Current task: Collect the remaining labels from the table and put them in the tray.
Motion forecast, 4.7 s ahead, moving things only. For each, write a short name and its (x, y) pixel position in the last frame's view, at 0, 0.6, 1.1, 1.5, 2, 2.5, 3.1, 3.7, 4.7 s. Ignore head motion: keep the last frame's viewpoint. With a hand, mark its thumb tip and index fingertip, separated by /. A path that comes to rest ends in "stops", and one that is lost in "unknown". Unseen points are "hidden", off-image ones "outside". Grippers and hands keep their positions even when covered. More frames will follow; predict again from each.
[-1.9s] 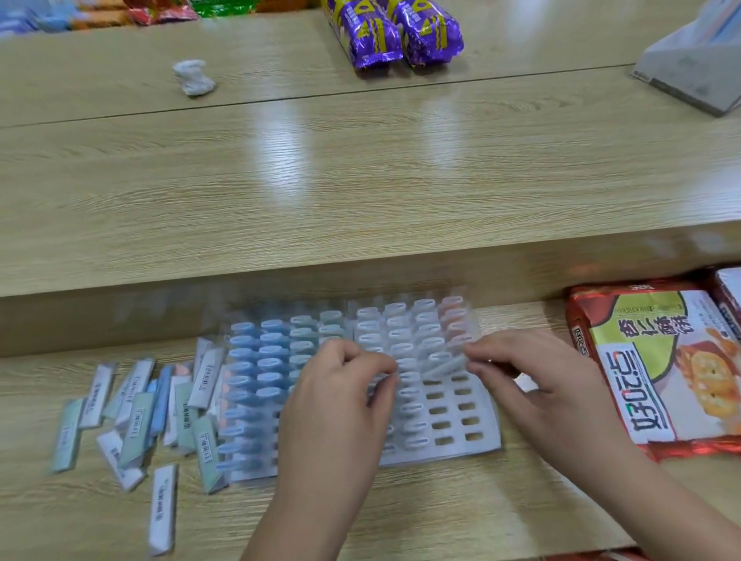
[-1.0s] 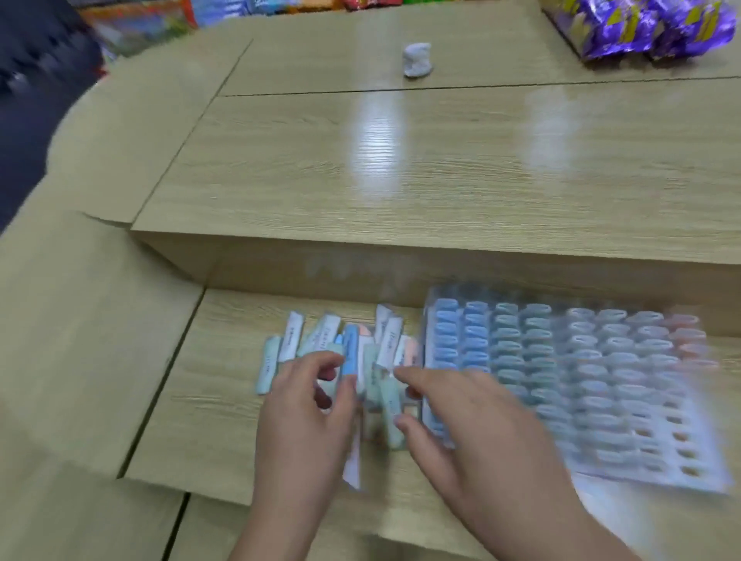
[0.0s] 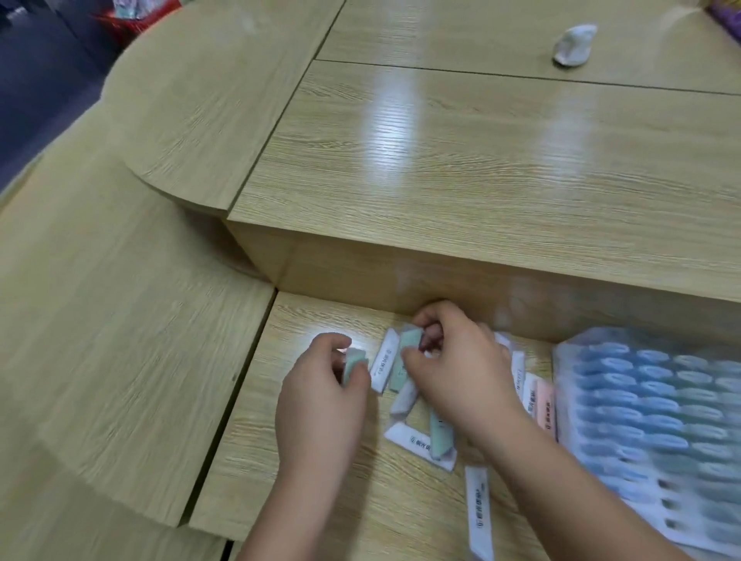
green label: (353, 364) (738, 435) outside (729, 502) hidden hidden hidden hidden hidden
green label: (405, 353) outside outside (733, 478) (718, 469) hidden hidden hidden hidden
green label: (440, 434) (440, 434) (440, 434) (440, 434) (440, 434) (435, 417) (429, 397) (691, 466) (672, 470)
blue label: (463, 384) (463, 384) (463, 384) (463, 384) (463, 384) (456, 373) (516, 357) (692, 458) (664, 448)
left hand: (359, 360)/(354, 342) (715, 413)/outside outside (737, 509)/(733, 489) (718, 510)/(697, 497) (464, 435)/(424, 420) (420, 397)/(428, 401) (683, 469)/(701, 449) (650, 462)/(676, 433)
right hand: (409, 347)/(413, 325) outside outside outside outside/(728, 473) (448, 380)/(465, 355) (547, 361)/(514, 339) (735, 476)/outside (731, 463)/(699, 444)

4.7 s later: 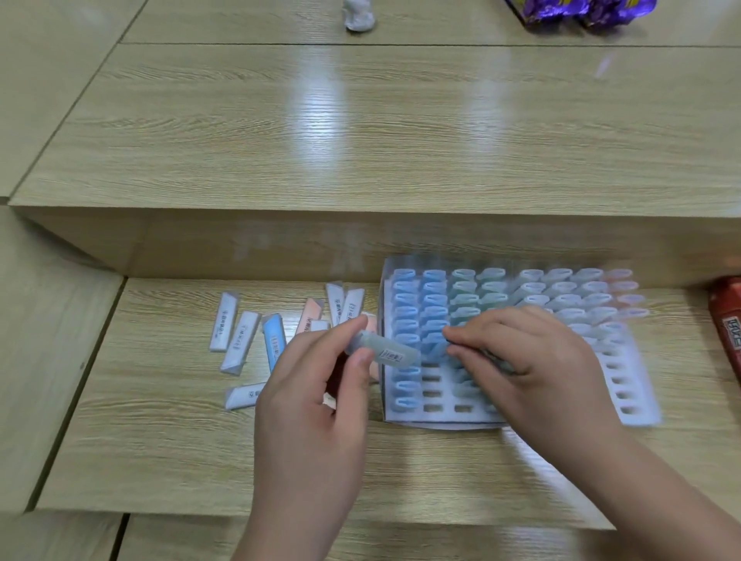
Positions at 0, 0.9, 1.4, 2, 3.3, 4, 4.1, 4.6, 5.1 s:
green label: (386, 349) (433, 372) (505, 402) (481, 407) hidden hidden hidden hidden hidden
blue label: (274, 340) (274, 340) (274, 340) (274, 340) (268, 331) (478, 264) (550, 275) (487, 358) (440, 361)
white label: (244, 397) (244, 397) (244, 397) (244, 397) (246, 388) (272, 329) (320, 317) (413, 322) (396, 341)
left hand: (366, 347)/(376, 318) (412, 377)/(413, 326) (409, 381)/(410, 353) (403, 389)/(412, 368) (239, 405)/(229, 391) (260, 330)/(255, 302) (308, 326)/(299, 286) (392, 323)/(390, 298) (382, 333)/(382, 312)
right hand: (459, 341)/(450, 334) (451, 381)/(431, 330) (526, 403)/(518, 389) (494, 399)/(488, 388) (244, 347)/(276, 314) (462, 287)/(481, 208) (541, 280)/(566, 222) (498, 354)/(524, 335) (454, 372)/(468, 366)

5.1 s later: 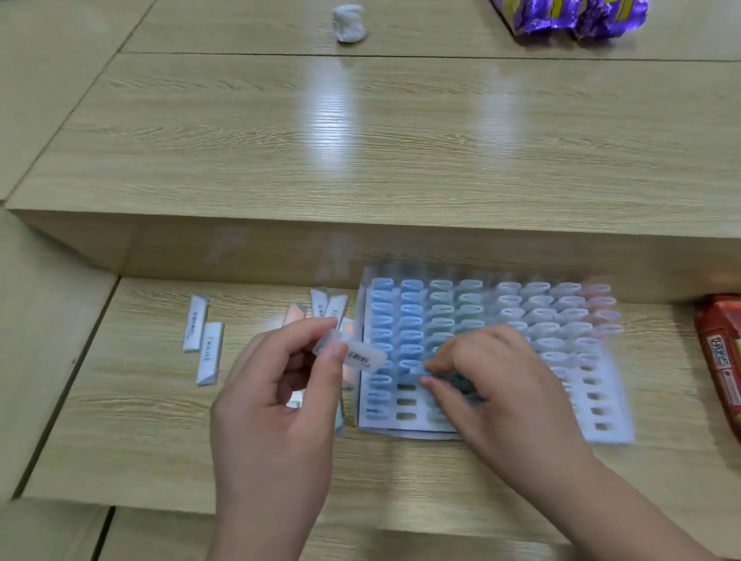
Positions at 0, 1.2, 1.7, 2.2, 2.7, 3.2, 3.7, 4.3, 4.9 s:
white label: (353, 352) (487, 341) (656, 348) (593, 361) hidden hidden hidden hidden hidden
white label: (287, 441) (287, 441) (287, 441) (287, 441) (266, 416) (247, 394) (171, 360) (426, 322) (627, 375)
pink label: (293, 315) (293, 315) (293, 315) (293, 315) (293, 315) (253, 329) (229, 312) (588, 306) (672, 355)
left hand: (342, 343)/(341, 323) (457, 354)/(468, 305) (565, 382)/(565, 362) (553, 410)/(552, 386) (350, 393)/(347, 367) (267, 418)/(244, 404) (185, 356)/(175, 361) (410, 331)/(421, 318) (601, 374)/(619, 360)
right hand: (423, 382)/(436, 377) (473, 370)/(482, 312) (656, 351)/(676, 335) (599, 384)/(585, 365) (431, 346)/(416, 323) (272, 330)/(260, 306) (225, 313)/(229, 303) (640, 293)/(624, 276) (694, 352)/(706, 346)

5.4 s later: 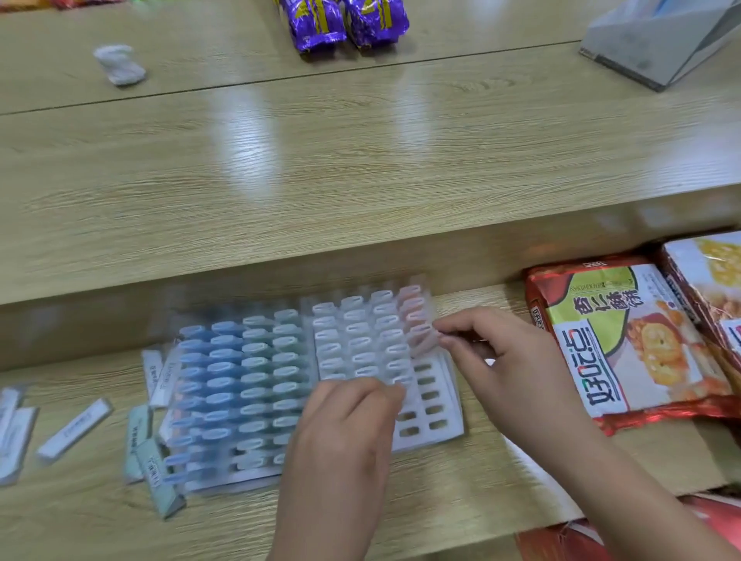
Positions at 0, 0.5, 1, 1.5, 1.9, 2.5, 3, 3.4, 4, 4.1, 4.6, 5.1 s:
white label: (6, 416) (6, 416) (6, 416) (6, 416) (7, 408) (28, 377) (356, 390) (400, 420) (407, 428) (411, 429) hidden hidden
white label: (74, 429) (74, 429) (74, 429) (74, 429) (53, 427) (99, 334) (443, 368) (434, 396) (420, 407) (418, 408) hidden hidden
left hand: (390, 404)/(396, 389) (406, 423)/(406, 395) (68, 497)/(88, 457) (2, 470)/outside outside (47, 393)/(33, 371) (364, 401)/(365, 389) (406, 429)/(410, 413) (413, 431)/(416, 418) (411, 445)/(410, 426) (373, 450)/(355, 424) (13, 492)/outside
right hand: (444, 340)/(435, 330) (450, 359)/(424, 334) (143, 473)/(134, 440) (129, 424)/(142, 371) (94, 435)/(89, 415) (158, 349)/(87, 304) (452, 366)/(468, 353) (438, 399)/(450, 384) (424, 412)/(430, 408) (426, 413)/(431, 408) (438, 404)/(410, 387) (39, 529)/(64, 454)

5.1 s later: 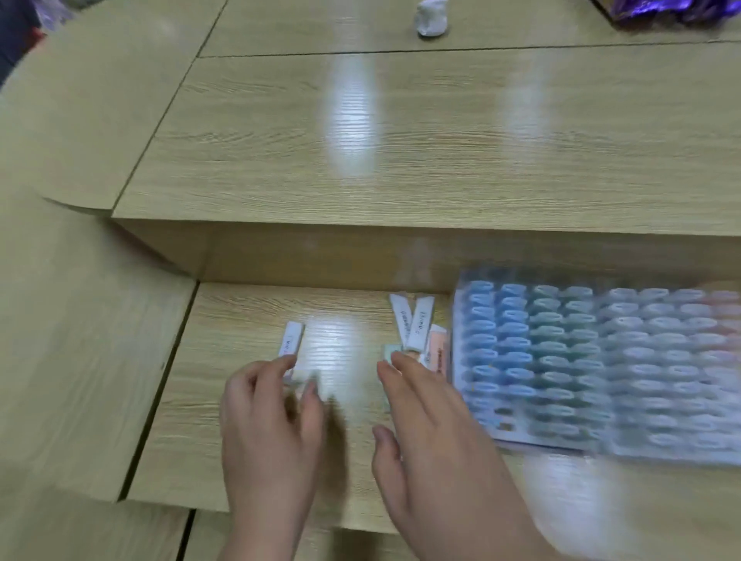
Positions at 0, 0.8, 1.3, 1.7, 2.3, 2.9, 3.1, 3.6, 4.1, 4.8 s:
white label: (289, 344) (288, 355) (461, 352) (518, 386) (502, 383) (568, 389) (693, 385) outside outside outside
green label: (390, 356) (333, 360) (626, 400) (608, 409) (549, 408) (594, 426) hidden hidden hidden hidden
left hand: (311, 391)/(295, 360) (284, 364)/(283, 359) (451, 343)/(454, 328) (504, 387)/(522, 361) (489, 383)/(504, 356) (555, 389)/(578, 362) (695, 396)/(736, 362) (691, 386)/(728, 373) (728, 435)/(713, 403) (727, 442)/(708, 401)
right hand: (379, 432)/(382, 371) (348, 381)/(343, 348) (626, 409)/(637, 370) (586, 412)/(599, 380) (561, 401)/(547, 388) (620, 399)/(586, 365) (701, 412)/(684, 355) outside outside outside

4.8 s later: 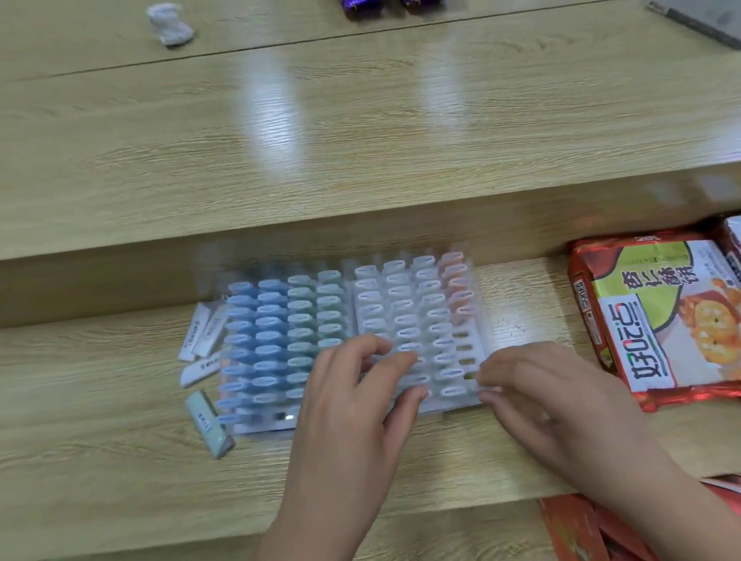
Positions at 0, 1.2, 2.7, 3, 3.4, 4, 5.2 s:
pink label: hidden (157, 351) (506, 294) (514, 305) (475, 324) hidden hidden
white label: (201, 369) hidden (313, 305) (409, 275) (406, 290) (486, 309) hidden
white label: (195, 332) (118, 333) (104, 370) stops
white label: (212, 330) (139, 336) (117, 386) stops
left hand: (418, 391)/(413, 357) (123, 382)/(148, 343) (328, 309)/(336, 301) (410, 284)/(421, 286) (402, 303)/(417, 294) (480, 323)/(497, 307) (277, 384)/(295, 362)
right hand: (486, 394)/(481, 379) (135, 435)/(140, 371) (565, 269)/(549, 243) (550, 297)/(543, 277) (506, 326)/(488, 309) (506, 315)/(496, 280) (502, 359)/(451, 312)

